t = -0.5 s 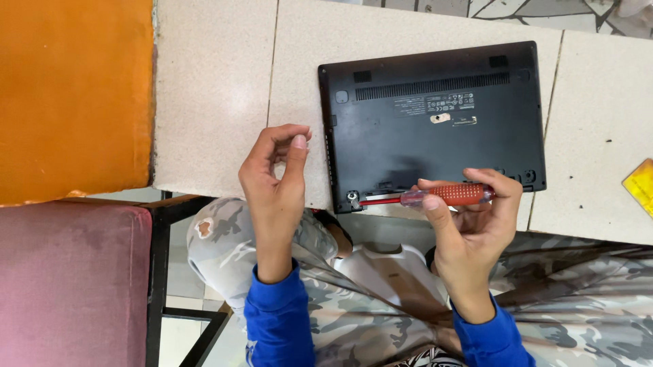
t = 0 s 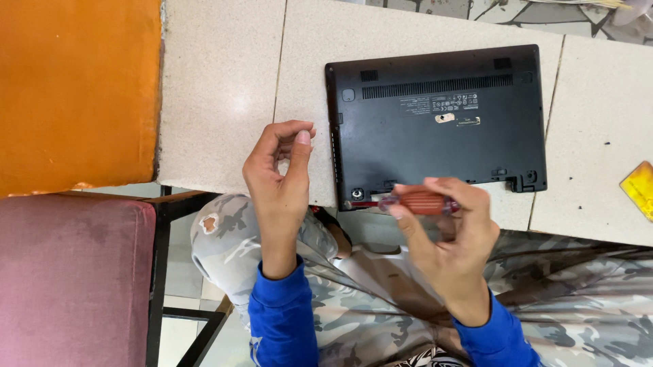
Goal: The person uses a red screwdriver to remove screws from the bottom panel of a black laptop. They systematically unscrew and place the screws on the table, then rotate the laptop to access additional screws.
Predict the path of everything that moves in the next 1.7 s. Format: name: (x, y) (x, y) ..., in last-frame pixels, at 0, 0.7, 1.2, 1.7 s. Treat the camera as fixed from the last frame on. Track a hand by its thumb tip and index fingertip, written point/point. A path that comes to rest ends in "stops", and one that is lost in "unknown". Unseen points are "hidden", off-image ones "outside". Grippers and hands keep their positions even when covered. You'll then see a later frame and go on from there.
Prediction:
red screwdriver: (408, 202) (378, 210) (351, 216) (352, 216)
left hand: (303, 134)/(310, 129) (296, 140)/(302, 134) (357, 232)/(338, 204) (349, 227)/(340, 194)
right hand: (394, 209)/(430, 187) (350, 221)/(350, 203) (338, 235)/(344, 163) (346, 225)/(346, 206)

